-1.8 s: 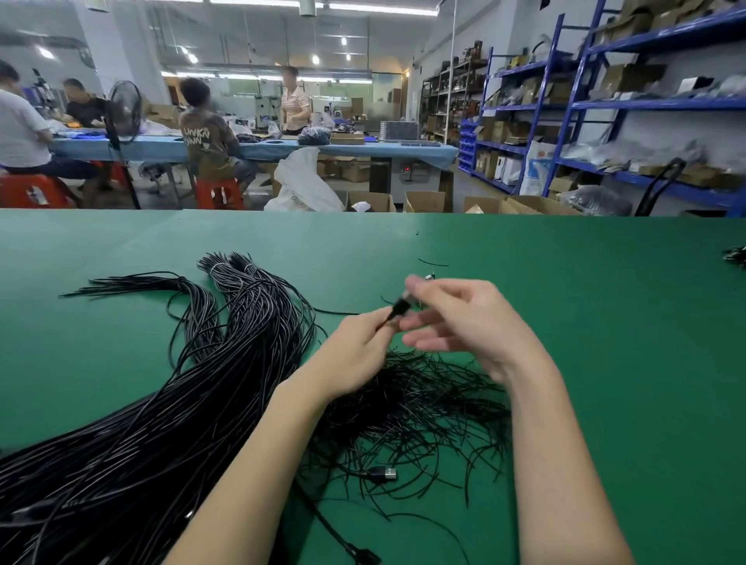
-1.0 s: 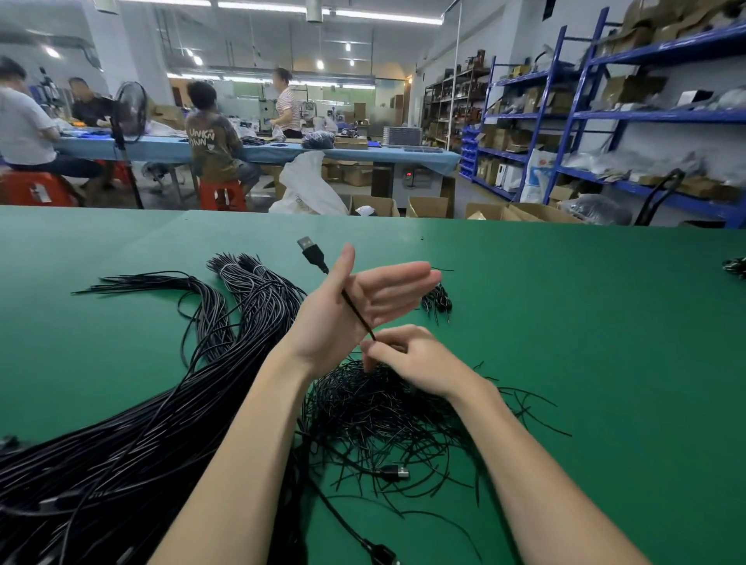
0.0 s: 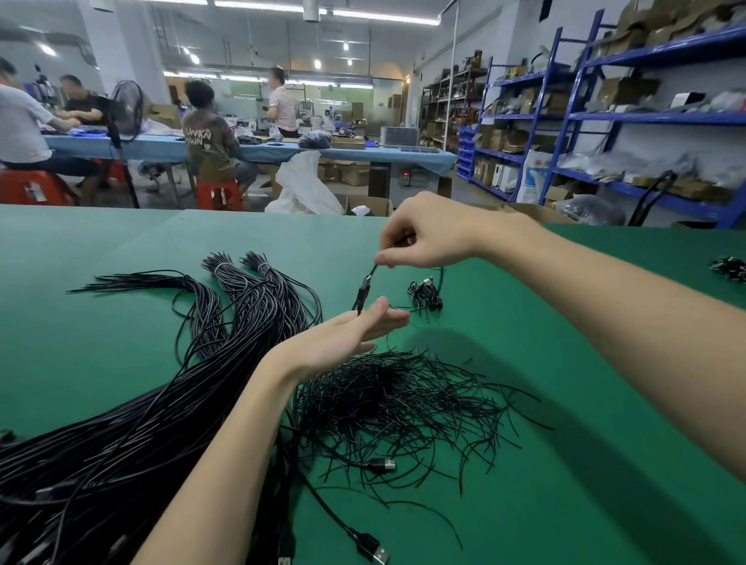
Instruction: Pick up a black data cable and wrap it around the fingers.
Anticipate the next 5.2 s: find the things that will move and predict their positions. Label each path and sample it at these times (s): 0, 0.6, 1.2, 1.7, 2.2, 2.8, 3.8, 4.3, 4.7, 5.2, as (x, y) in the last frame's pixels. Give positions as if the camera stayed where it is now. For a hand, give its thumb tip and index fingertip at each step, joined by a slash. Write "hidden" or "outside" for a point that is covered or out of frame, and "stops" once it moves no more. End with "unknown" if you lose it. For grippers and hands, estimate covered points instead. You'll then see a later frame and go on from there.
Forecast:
black USB data cable: (368, 280) (348, 321) (353, 324) (343, 327) (343, 312) (368, 339) (365, 320) (364, 330) (369, 323) (367, 320)
left hand: (388, 297)/(409, 313) (353, 276)/(379, 270) (369, 268)/(408, 261) (348, 270)/(367, 266) (341, 260)/(385, 266) (386, 290)/(414, 320) (358, 279)/(392, 296) (379, 296)/(395, 308) (389, 316)/(405, 319) (388, 300)/(406, 302)
right hand: (374, 258)/(391, 266) (370, 315)/(364, 333) (386, 338)/(412, 350) (356, 268)/(360, 282) (360, 351)/(374, 372) (378, 302)/(382, 310) (375, 322)/(380, 320) (379, 321)/(370, 309) (380, 337)/(383, 331) (381, 341)/(389, 351)

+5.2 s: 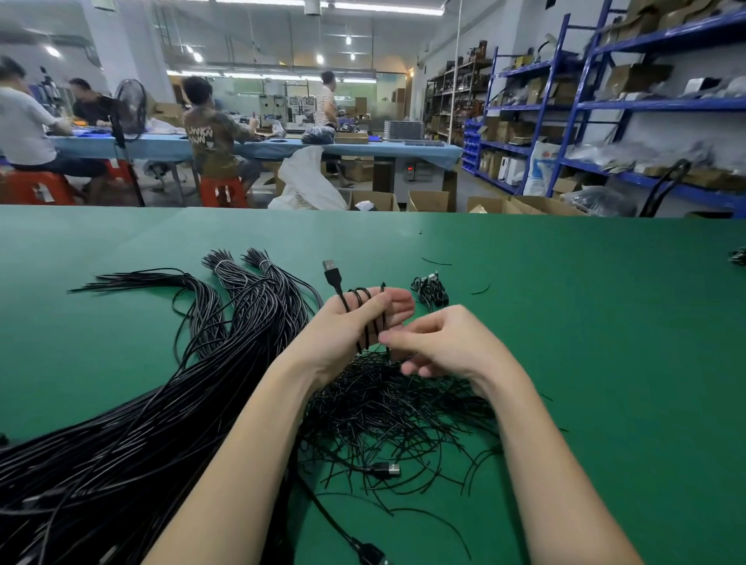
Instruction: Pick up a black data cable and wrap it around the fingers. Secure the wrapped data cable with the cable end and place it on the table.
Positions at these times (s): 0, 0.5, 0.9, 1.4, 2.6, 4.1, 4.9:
black USB data cable: (367, 318) (375, 325) (393, 344) (407, 341) (415, 313) (439, 315) (406, 329)
left hand: (388, 297)/(408, 299) (397, 305)/(416, 319) (423, 351)/(427, 369) (406, 313)/(405, 334) (415, 319)/(427, 297) (422, 339)/(419, 350) (410, 322)/(410, 324)
right hand: (381, 340)/(390, 350) (388, 369)/(396, 367) (374, 318)/(376, 329) (400, 296)/(401, 317) (393, 304)/(404, 322) (420, 304)/(444, 357) (413, 305)/(415, 349)

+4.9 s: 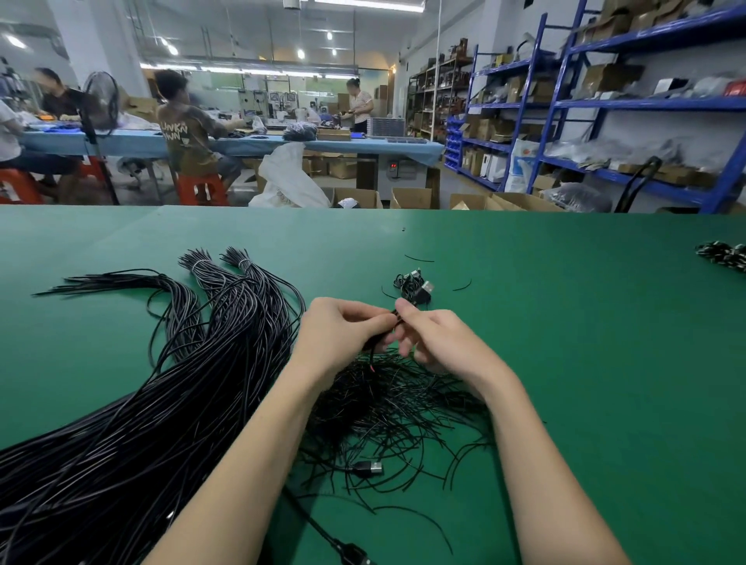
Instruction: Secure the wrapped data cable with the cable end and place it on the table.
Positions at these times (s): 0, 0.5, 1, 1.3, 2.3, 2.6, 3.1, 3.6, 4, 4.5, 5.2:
black USB data cable: (388, 326) (366, 311) (371, 315) (372, 327) (388, 314) (382, 316) (388, 309) (409, 393) (391, 342) (374, 318) (372, 311)
black twist tie: hidden hidden (396, 308) (377, 302) (383, 312) (379, 314) (383, 307) (389, 360) (380, 331) (379, 315) (386, 305)
left hand: (392, 319)/(392, 320) (369, 310)/(368, 312) (374, 314)/(372, 314) (380, 317)/(380, 314) (385, 315)/(388, 316) (377, 311)/(384, 313) (378, 309)/(390, 302) (386, 379)/(398, 378) (378, 346)/(377, 340) (384, 324)/(376, 306) (381, 312)/(387, 302)
right hand: (394, 301)/(397, 346) (401, 368)/(403, 369) (394, 319)/(392, 306) (384, 315)/(385, 310) (386, 325)/(414, 309) (390, 330)/(410, 321) (393, 325)/(388, 319) (392, 368)/(393, 346) (377, 326)/(383, 317) (384, 316)/(388, 305) (383, 309)/(387, 315)

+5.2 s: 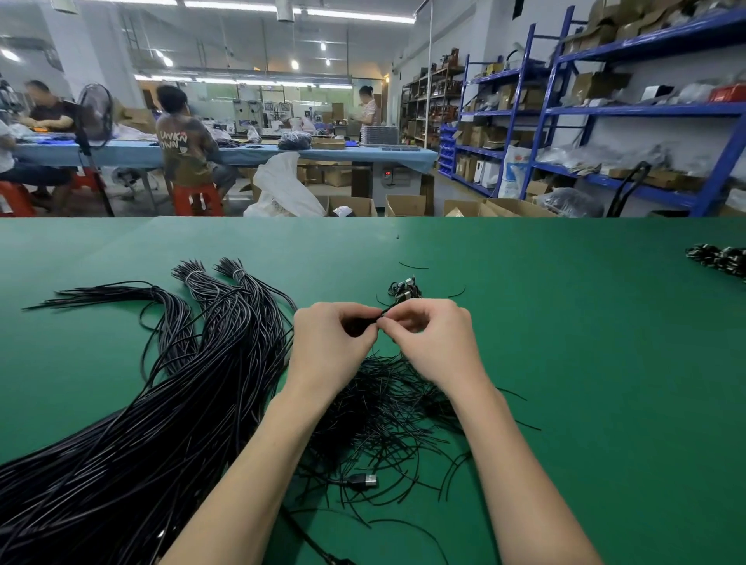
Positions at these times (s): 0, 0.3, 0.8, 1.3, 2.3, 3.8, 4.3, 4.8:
black USB data cable: (367, 322) (365, 318) (374, 326) (379, 311) (367, 319) (358, 327) stops
black twist tie: (381, 315) (381, 306) (378, 318) (384, 317) (378, 319) (368, 331) stops
left hand: (376, 322)/(382, 312) (376, 316)/(384, 303) (381, 317)/(389, 326) (383, 322)/(382, 307) (370, 318)/(381, 327) (364, 327)/(369, 334) (362, 336)/(367, 343) (362, 333)/(360, 336)
right hand: (378, 319)/(382, 325) (382, 309)/(379, 311) (385, 317)/(381, 316) (383, 312)/(387, 316) (380, 324)/(377, 328) (370, 335)/(369, 338) (366, 343)/(363, 337) (370, 331)/(371, 332)

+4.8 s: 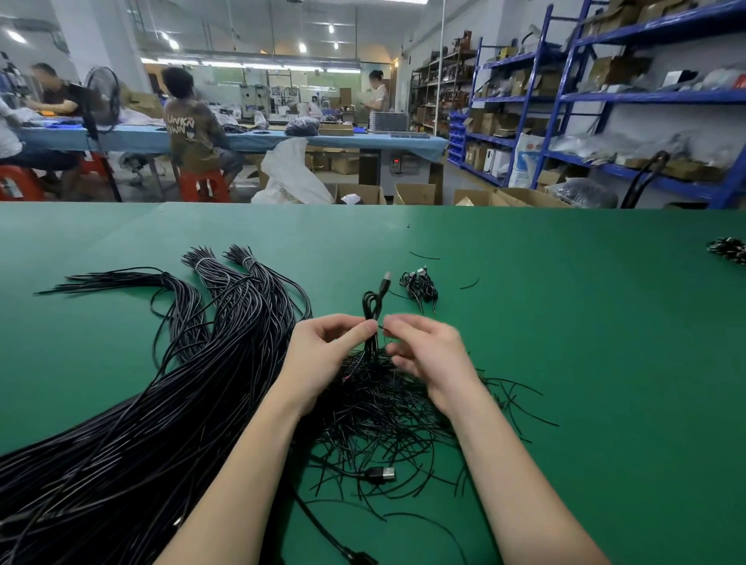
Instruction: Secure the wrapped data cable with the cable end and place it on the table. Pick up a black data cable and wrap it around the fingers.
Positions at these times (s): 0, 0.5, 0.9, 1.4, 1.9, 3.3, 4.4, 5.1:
black USB data cable: (372, 318) (364, 315) (366, 319) (369, 314) (366, 311) (387, 288) (391, 293) (408, 285)
left hand: (375, 323)/(373, 326) (368, 317)/(368, 322) (369, 327)/(365, 323) (372, 324)/(369, 324) (369, 308)/(366, 317) (368, 301)/(368, 303) (390, 300)/(379, 297) (423, 311)/(401, 286)
right hand: (383, 322)/(384, 323) (377, 321)/(375, 328) (373, 337)/(373, 335) (377, 324)/(380, 331) (379, 322)/(378, 324) (370, 311)/(362, 330) (413, 341)/(409, 348) (403, 346)/(402, 358)

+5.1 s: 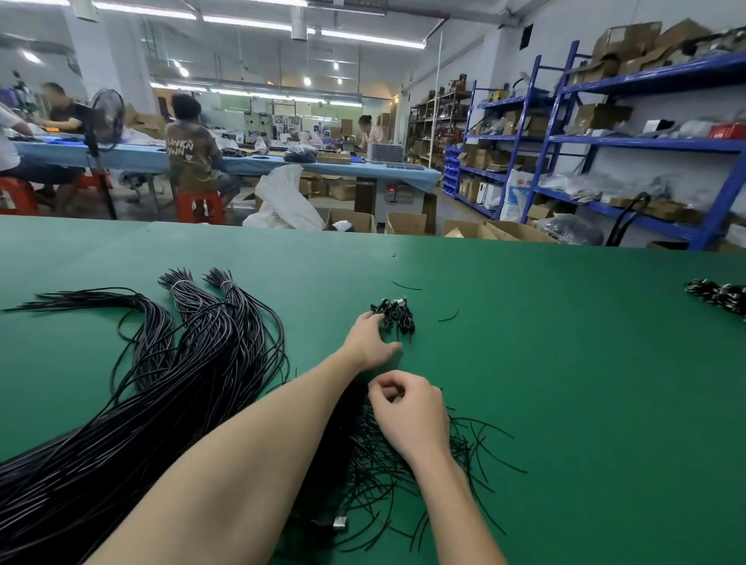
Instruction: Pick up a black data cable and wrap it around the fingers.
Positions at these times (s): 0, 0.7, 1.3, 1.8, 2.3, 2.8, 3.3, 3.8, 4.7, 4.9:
black USB data cable: (380, 318) (359, 325) stops
black USB data cable: hidden hidden (355, 371) (357, 328) (341, 314) (334, 328) (309, 372) (340, 347) (326, 364) (335, 369)
left hand: (399, 343)/(379, 316) (265, 374)/(259, 361) (322, 353)/(316, 361) (362, 352)/(325, 366) (335, 279)/(333, 281) (307, 284)/(337, 269) (299, 278)/(363, 286) (387, 349)/(407, 406) (342, 305)/(399, 355) (361, 317)/(411, 370)
right hand: (373, 381)/(371, 394) (368, 385)/(363, 390) (351, 378)/(350, 354) (352, 362)/(362, 362) (400, 342)/(389, 364) (349, 365)/(355, 323) (314, 373)/(315, 422) (361, 356)/(371, 370) (333, 386)/(336, 403) (373, 376)/(390, 394)

